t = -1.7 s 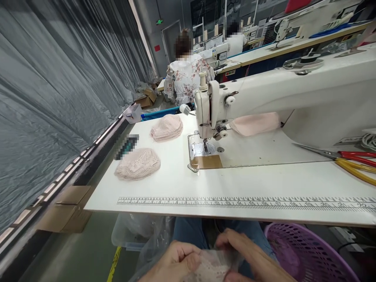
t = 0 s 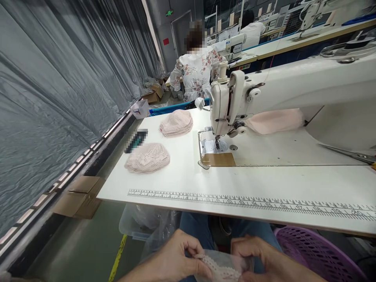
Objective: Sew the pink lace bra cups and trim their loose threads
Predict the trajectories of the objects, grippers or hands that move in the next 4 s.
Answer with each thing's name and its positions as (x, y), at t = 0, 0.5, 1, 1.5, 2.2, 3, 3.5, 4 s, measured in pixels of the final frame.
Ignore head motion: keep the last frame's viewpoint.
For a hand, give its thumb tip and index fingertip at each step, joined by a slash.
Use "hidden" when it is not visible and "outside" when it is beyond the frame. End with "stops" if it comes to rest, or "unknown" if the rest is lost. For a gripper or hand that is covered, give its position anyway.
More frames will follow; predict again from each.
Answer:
pink lace bra cup: (223, 267) (224, 273) (225, 277) outside outside (195, 261) (201, 258) (206, 269)
left hand: outside/(202, 272) outside/(217, 276) outside outside outside (203, 252)/(192, 250) (191, 260)/(188, 228) outside/(200, 273)
right hand: outside/(245, 279) outside outside outside outside unknown

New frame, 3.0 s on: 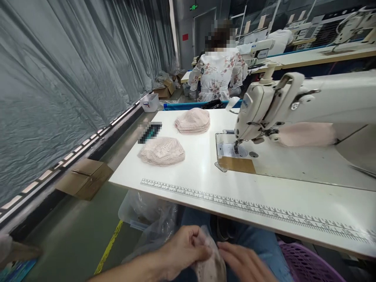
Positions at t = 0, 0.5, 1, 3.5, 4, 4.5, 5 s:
pink lace bra cup: (210, 260) (214, 258) (220, 269) (225, 270) (225, 262) (201, 237) (189, 152)
left hand: (221, 253)/(204, 248) (205, 258)/(199, 227) outside/(212, 272) outside/(224, 279) (205, 270)/(224, 274) (186, 244)/(202, 261) unknown

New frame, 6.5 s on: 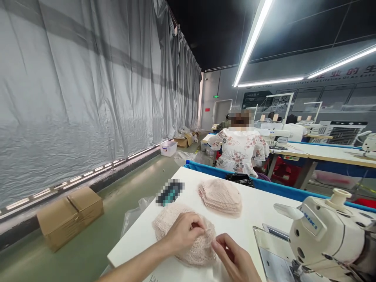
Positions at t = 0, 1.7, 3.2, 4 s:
pink lace cup panel: (197, 244) outside outside outside
left hand: (203, 231)/(205, 235) outside outside outside
right hand: (213, 239)/(220, 256) outside outside outside

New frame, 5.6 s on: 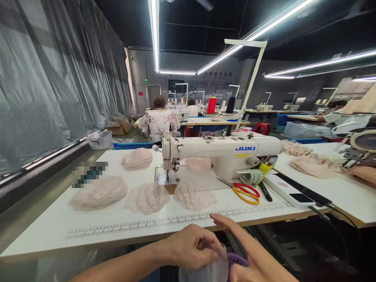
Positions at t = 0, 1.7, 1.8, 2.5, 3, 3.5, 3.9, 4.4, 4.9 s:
sheer pink mesh lining piece: (206, 268) (161, 206) (160, 205) (159, 208) (144, 196) stops
sheer pink mesh lining piece: hidden hidden hidden hidden (198, 170) (206, 168) (229, 166) (250, 224) (205, 281)
left hand: (218, 259)/(223, 261) (147, 185)/(150, 191) (147, 181)/(149, 187) (148, 187)/(153, 183) unknown
right hand: (231, 273)/(216, 223) (162, 186)/(169, 193) (162, 186)/(169, 193) (166, 190)/(165, 193) (200, 172)/(200, 168) (209, 166)/(208, 168) (249, 175)/(244, 163) unknown

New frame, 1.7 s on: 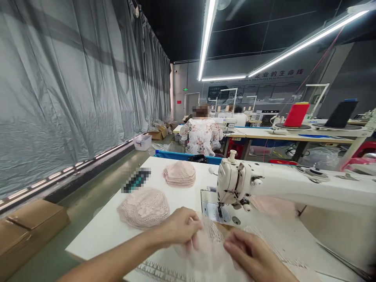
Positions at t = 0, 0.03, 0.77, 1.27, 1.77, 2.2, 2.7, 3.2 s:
sheer pink mesh lining piece: (206, 251) (204, 247) (198, 246) (180, 218) stops
sheer pink mesh lining piece: hidden hidden hidden (269, 215) (289, 217) outside hidden hidden
left hand: (199, 225)/(201, 235) (197, 218)/(199, 227) (192, 219)/(199, 215) unknown
right hand: (219, 234)/(230, 249) (219, 234)/(230, 249) (217, 232)/(214, 234) (275, 220)/(274, 213) (297, 218)/(294, 219) outside unknown

